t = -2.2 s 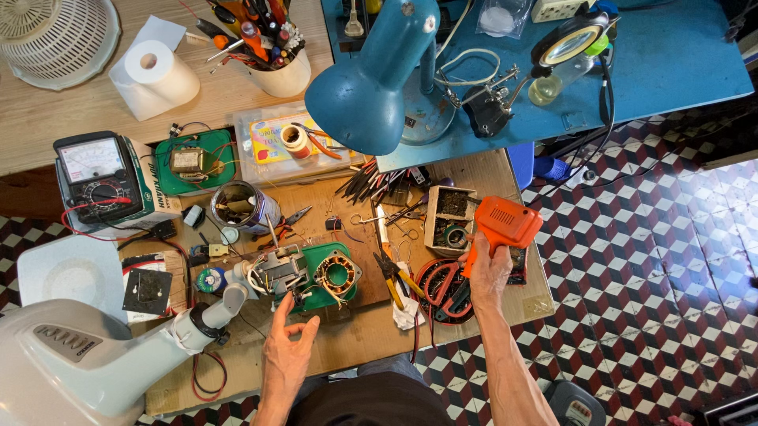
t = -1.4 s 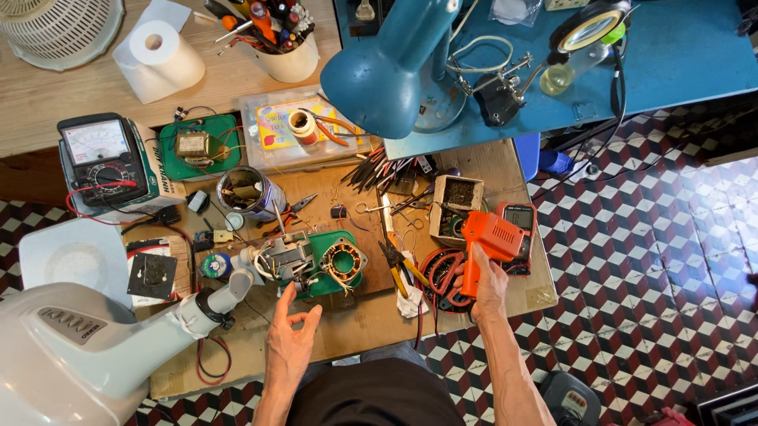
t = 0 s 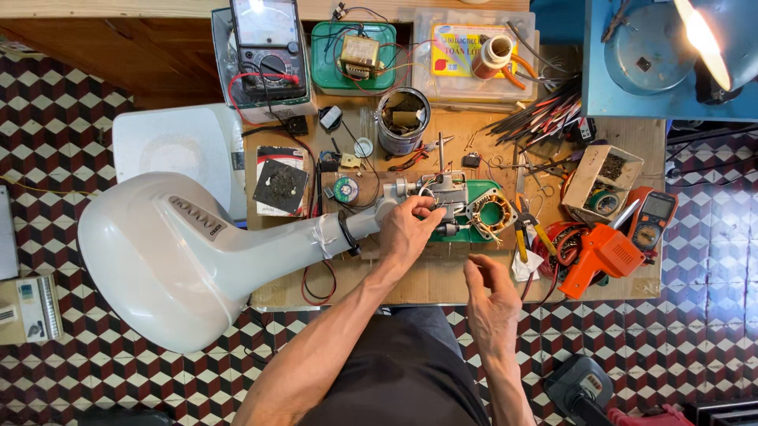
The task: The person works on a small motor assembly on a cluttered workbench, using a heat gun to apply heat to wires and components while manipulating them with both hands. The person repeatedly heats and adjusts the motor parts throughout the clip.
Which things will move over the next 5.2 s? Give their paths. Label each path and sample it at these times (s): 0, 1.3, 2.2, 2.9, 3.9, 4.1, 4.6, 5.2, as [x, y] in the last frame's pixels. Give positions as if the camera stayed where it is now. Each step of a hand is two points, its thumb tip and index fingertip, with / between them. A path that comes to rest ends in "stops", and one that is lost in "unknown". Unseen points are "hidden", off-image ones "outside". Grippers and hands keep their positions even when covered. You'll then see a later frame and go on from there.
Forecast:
thin motor lead wires: [426, 201] [436, 194] [436, 204] [437, 203] [435, 196] [441, 194] [446, 205] [444, 197]
right hand: [471, 267]/[473, 258] [446, 206]/[458, 182] [439, 230]/[446, 225] [452, 224]/[449, 213] [473, 205]/[474, 194] [460, 206]/[460, 195] [452, 231]/[452, 221] [459, 219]/[451, 207]

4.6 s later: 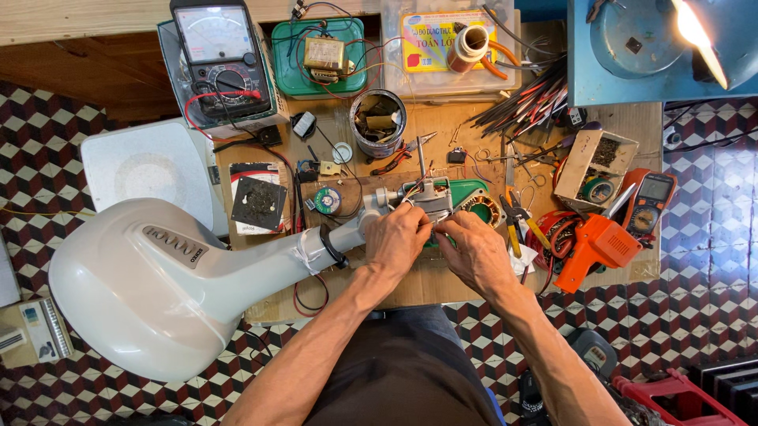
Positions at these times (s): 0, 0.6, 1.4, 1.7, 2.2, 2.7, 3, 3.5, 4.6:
right hand: [439, 240]/[438, 229] [446, 226]/[436, 215] [439, 219]/[442, 217] [458, 226]/[457, 205] [446, 225]/[434, 214] [448, 228]/[427, 212] [443, 222]/[447, 224] [443, 228]/[441, 212] [445, 226]/[437, 214]

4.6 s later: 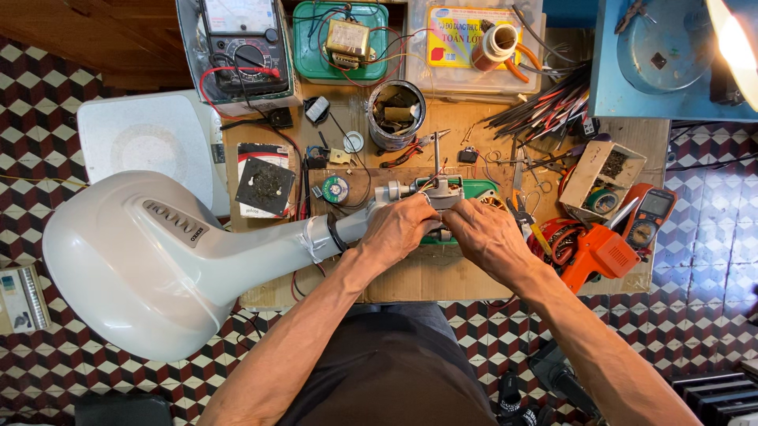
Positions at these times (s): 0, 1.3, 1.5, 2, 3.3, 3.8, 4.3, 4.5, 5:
thin motor lead wires: [437, 208] [420, 196] [424, 200] [429, 205] [434, 198] [440, 195] stops
left hand: [435, 222]/[437, 218] [421, 189]/[412, 190] [426, 190]/[413, 194] [424, 201]/[423, 204] [427, 200]/[428, 199] [436, 205]/[432, 192] [439, 207]/[433, 196] [441, 208]/[437, 196] [437, 203]/[434, 198]
right hand: [453, 227]/[446, 215] [461, 332]/[459, 323] [452, 334]/[451, 325] [470, 210]/[470, 200] [441, 197]/[440, 196] [445, 198]/[452, 194] [457, 209]/[459, 186] [454, 209]/[446, 193] [446, 201]/[445, 208]

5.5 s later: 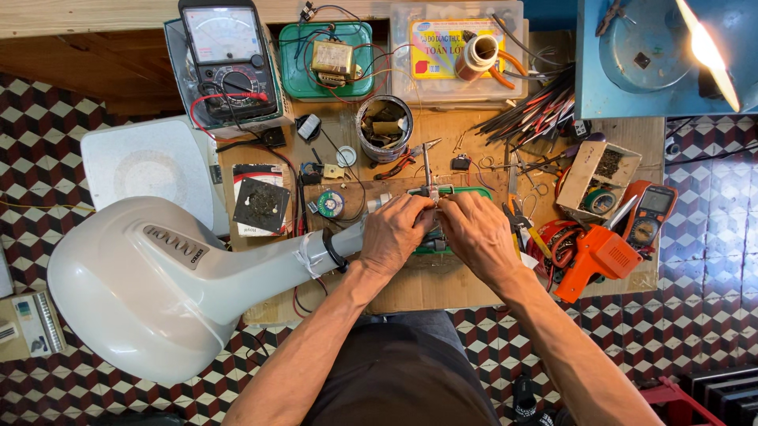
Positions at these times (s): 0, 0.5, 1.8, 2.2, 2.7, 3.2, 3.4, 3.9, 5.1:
thin motor lead wires: [436, 206] [436, 208] [438, 209] [436, 207] [425, 207] [415, 207] [415, 207] hidden hidden
left hand: [430, 212]/[428, 204] [432, 212]/[428, 206] [432, 214]/[427, 207] [430, 211]/[426, 206] [499, 166]/[488, 168] [530, 137]/[519, 140] [535, 127]/[526, 128] [537, 128]/[527, 138] [504, 129]/[495, 130]
right hand: [444, 216]/[444, 202] [452, 218]/[458, 207] [446, 211]/[446, 207] [523, 231]/[513, 224] [561, 316]/[545, 307] [568, 293]/[554, 290] [587, 292]/[569, 288] [597, 281]/[581, 282] [555, 288]/[557, 290]

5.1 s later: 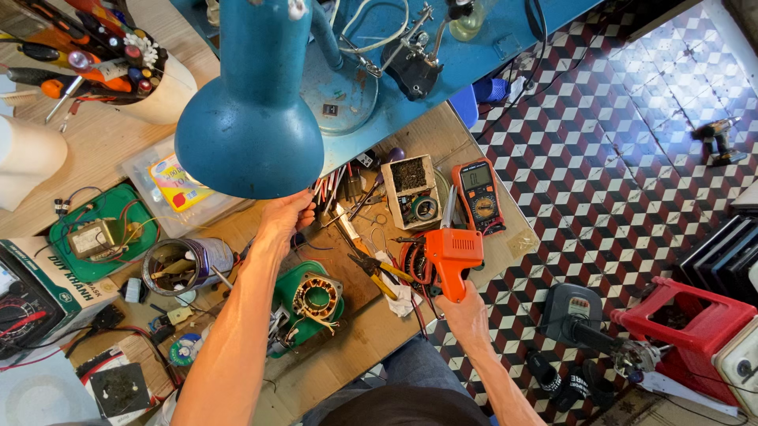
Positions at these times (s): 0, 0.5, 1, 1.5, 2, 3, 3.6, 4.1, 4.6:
orange soldering gun: [452, 254] [416, 186] [545, 234] [544, 213] [519, 263] [378, 251] [374, 261] stops
red-handled scissors: [448, 211] [448, 211] [448, 211] [448, 211] [448, 211] [448, 211] [448, 211] [457, 288] [356, 243]
right hand: [437, 299]/[451, 293] [401, 230]/[412, 223] [505, 249]/[510, 256] [510, 225]/[516, 227] [488, 284]/[490, 284] [381, 278]/[393, 274] [453, 264]/[465, 260] [470, 306]/[468, 303] [371, 253]/[384, 267]

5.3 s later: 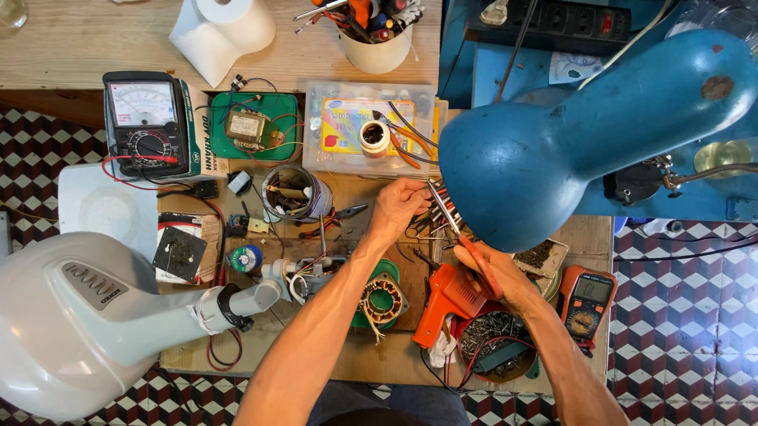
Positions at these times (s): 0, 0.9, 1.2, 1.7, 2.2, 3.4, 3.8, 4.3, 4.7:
red-handled scissors: [464, 243] [465, 240] [476, 271] [497, 319] [516, 324] stops
thin motor lead wires: [300, 285] [300, 285] [300, 285] [300, 285] [300, 285] [331, 289] stops
small black heat-shrink tube: hidden hidden [406, 186] [326, 325] [338, 369] [354, 288] [353, 288] [349, 290] [342, 292]
left hand: [426, 191]/[425, 188] [425, 194]/[426, 189] [390, 192]/[401, 191] [310, 335]/[319, 320] [326, 373]/[343, 369] [339, 300]/[338, 296] [340, 300]/[339, 296] [341, 302]/[340, 296] [336, 310]/[330, 291]
right hand: [458, 248]/[461, 264] [454, 253]/[468, 271] [465, 295]/[484, 302] [459, 365]/[470, 351] [341, 384]/[345, 367] [362, 284]/[363, 281] [361, 286]/[362, 282] [354, 288]/[357, 285] [350, 294]/[358, 291]

